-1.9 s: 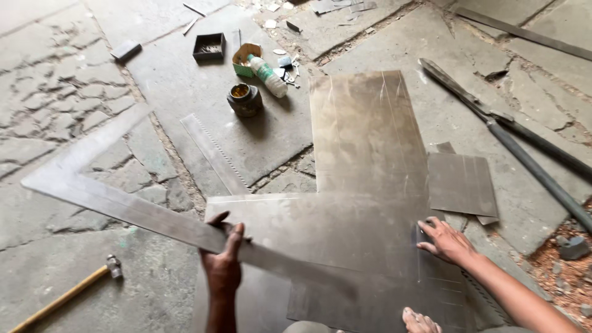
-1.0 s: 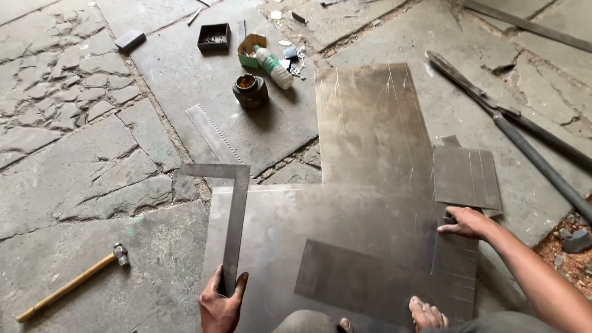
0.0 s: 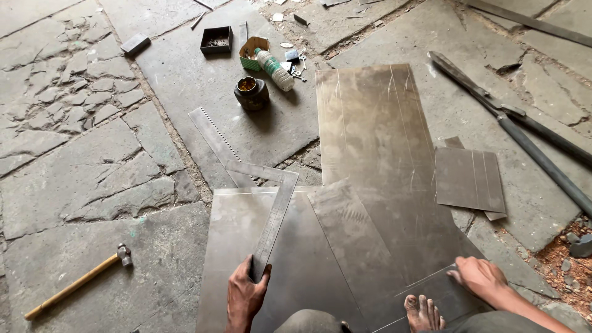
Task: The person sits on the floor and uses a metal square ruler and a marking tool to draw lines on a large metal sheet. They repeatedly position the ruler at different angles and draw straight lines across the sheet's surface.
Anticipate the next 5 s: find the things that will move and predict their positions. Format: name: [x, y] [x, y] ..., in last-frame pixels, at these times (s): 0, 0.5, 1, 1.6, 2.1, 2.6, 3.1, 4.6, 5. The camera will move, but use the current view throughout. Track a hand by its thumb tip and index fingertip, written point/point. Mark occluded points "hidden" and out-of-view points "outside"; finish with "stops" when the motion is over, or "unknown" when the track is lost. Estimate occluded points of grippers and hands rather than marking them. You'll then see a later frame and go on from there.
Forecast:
L-shaped steel square ruler: [271, 231] [265, 239] [267, 243] [278, 247] [272, 252] [277, 250] [277, 252] [279, 257] [279, 256]
L-shaped sheet metal piece: [365, 254] [359, 255] [347, 284] stops
small white chalk piece: hidden hidden hidden [434, 217] [385, 241] [336, 266] [331, 245] [327, 246] [326, 245]
left hand: [269, 266]/[249, 256] [264, 272]/[244, 263] [267, 267]/[247, 261] [278, 261]/[265, 244] [269, 266]/[268, 243] [270, 267]/[273, 242] [270, 268]/[274, 243] stops
right hand: [448, 272]/[461, 268] [400, 288]/[416, 287] [405, 318]/[407, 321] [433, 217]/[430, 208] [378, 248]/[371, 242] [349, 270]/[335, 262] [333, 246]/[334, 242] [330, 248]/[330, 243] [329, 247]/[328, 244]

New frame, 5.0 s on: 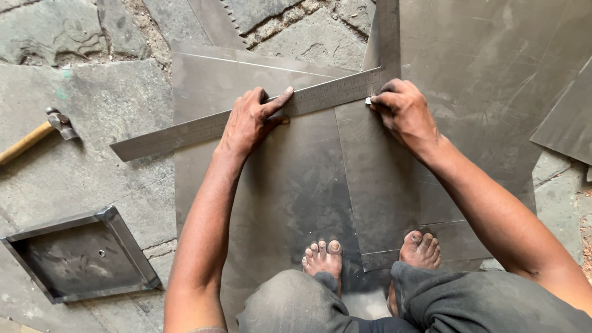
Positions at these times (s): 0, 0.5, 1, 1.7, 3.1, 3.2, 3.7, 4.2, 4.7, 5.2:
L-shaped steel square ruler: [296, 103] [294, 102] [294, 100] [280, 119] [304, 167] stops
L-shaped sheet metal piece: [379, 166] [379, 166] [379, 166] [377, 162] [360, 135] stops
small white chalk piece: [368, 101] [373, 99] [370, 124] hidden [364, 190] [365, 186] [371, 166] stops
left hand: [283, 121]/[294, 89] [282, 120]/[293, 89] [282, 118]/[292, 86] [272, 140]/[265, 110] [289, 183]/[299, 158] stops
right hand: [372, 105]/[373, 100] [378, 103]/[379, 98] [383, 136]/[376, 127] [363, 210]/[373, 168] [370, 196]/[367, 187] [369, 190]/[368, 183] [374, 170]/[376, 164] [376, 169]/[376, 165] [375, 168]/[377, 164] [379, 178]/[375, 175]

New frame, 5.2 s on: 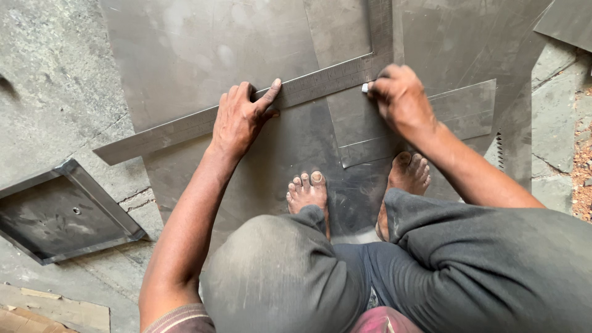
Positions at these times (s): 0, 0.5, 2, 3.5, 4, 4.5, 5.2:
L-shaped steel square ruler: [285, 94] [286, 93] [192, 84] [21, 156] [291, 80] [300, 73] [308, 73]
L-shaped sheet metal piece: [353, 51] [353, 51] [360, 39] [365, 50] stops
small white chalk piece: [365, 88] [361, 87] hidden hidden [471, 97] [451, 105] [466, 105]
left hand: [272, 113]/[281, 80] [275, 112]/[282, 79] [198, 117]/[162, 92] [49, 132]/[63, 134] [277, 77]/[282, 93] [274, 83]/[270, 91] [209, 82]/[183, 47]
right hand: [375, 100]/[371, 97] [366, 91]/[368, 84] [391, 50]/[412, 26] [439, 65]/outside [481, 104]/[487, 66] [458, 105]/[473, 63] [471, 100]/[498, 69]

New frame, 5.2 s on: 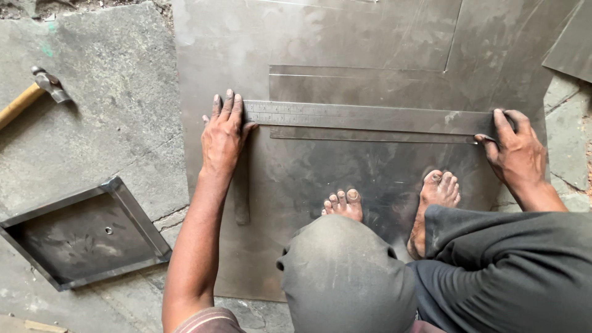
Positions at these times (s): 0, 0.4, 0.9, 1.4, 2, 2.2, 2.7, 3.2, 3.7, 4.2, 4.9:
L-shaped steel square ruler: [342, 117] [338, 118] [336, 120] [339, 119] [345, 120] [341, 120] [316, 117] [305, 116] [315, 116] [316, 124] [333, 90]
thin dark metal scriber: hidden hidden hidden hidden hidden hidden [395, 84] [272, 100] [444, 105] [294, 96] [399, 89]
left hand: [256, 123]/[238, 95] [261, 123]/[244, 95] [259, 127]/[241, 101] [253, 127]/[236, 100] [255, 133]/[237, 107] [254, 131]/[237, 106] [251, 127]/[234, 98] [256, 124]/[241, 95] [255, 131]/[236, 101] [259, 133]/[243, 102] [263, 89]/[249, 60]
right hand: [480, 139]/[499, 114] [480, 138]/[495, 115] [484, 142]/[496, 119] [488, 138]/[499, 113] [483, 133]/[492, 105] [481, 133]/[492, 109] [398, 91]/[392, 85] [287, 99]/[274, 98] [467, 113]/[442, 103] [299, 99]/[294, 99] [411, 90]/[395, 87]

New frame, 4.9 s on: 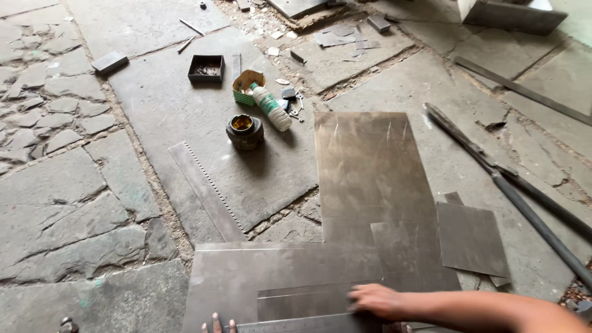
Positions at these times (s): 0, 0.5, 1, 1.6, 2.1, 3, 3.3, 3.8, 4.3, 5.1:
L-shaped steel square ruler: [305, 327] [302, 318] [300, 316] [299, 318] [295, 309] [316, 309] [315, 312] [314, 316] [317, 324] outside
thin dark metal scriber: [352, 309] [311, 290] [253, 294] [252, 308] [338, 291] hidden hidden hidden hidden outside
left hand: outside/[232, 310] [244, 330]/[232, 306] [243, 329]/[229, 304] [244, 332]/[229, 307] [244, 324]/[228, 301] [250, 324]/[234, 301] [248, 326]/[232, 304] [247, 332]/[230, 309] outside/[234, 316] outside/[235, 332]
right hand: [361, 308]/[349, 308] [325, 295]/[312, 292] [262, 298]/[255, 295] [261, 309]/[256, 309] [348, 290]/[339, 289] [411, 311]/[409, 286] [410, 317]/[406, 289] [410, 320]/[410, 291] [425, 332]/[422, 306] outside/[418, 312]

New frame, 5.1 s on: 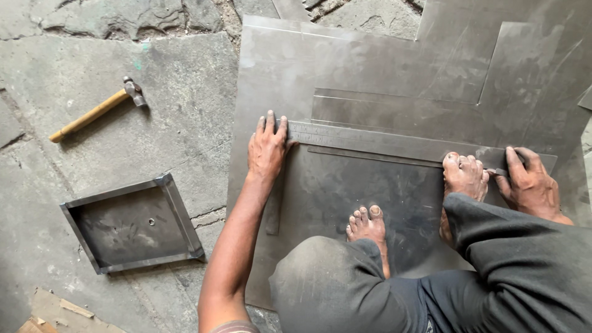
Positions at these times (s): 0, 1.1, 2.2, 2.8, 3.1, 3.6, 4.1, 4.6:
L-shaped steel square ruler: [370, 142] [374, 147] [351, 147] [350, 153] [356, 150] [349, 153] [352, 148] [365, 133]
thin dark metal scriber: [493, 171] [496, 170] [416, 119] [311, 137] [465, 146] [343, 126] [377, 137] [408, 108]
left hand: [296, 142]/[282, 116] [297, 148]/[283, 124] [292, 153]/[277, 126] [292, 157]/[278, 130] [293, 158]/[278, 131] [294, 156]/[280, 129] [298, 152]/[285, 125] [298, 135]/[283, 108]
right hand: [497, 176]/[508, 148] [495, 174]/[511, 149] [417, 127]/[408, 118] [329, 143]/[316, 137] [492, 157]/[465, 144] [345, 118]/[345, 119] [396, 134]/[384, 125] [427, 110]/[415, 106]

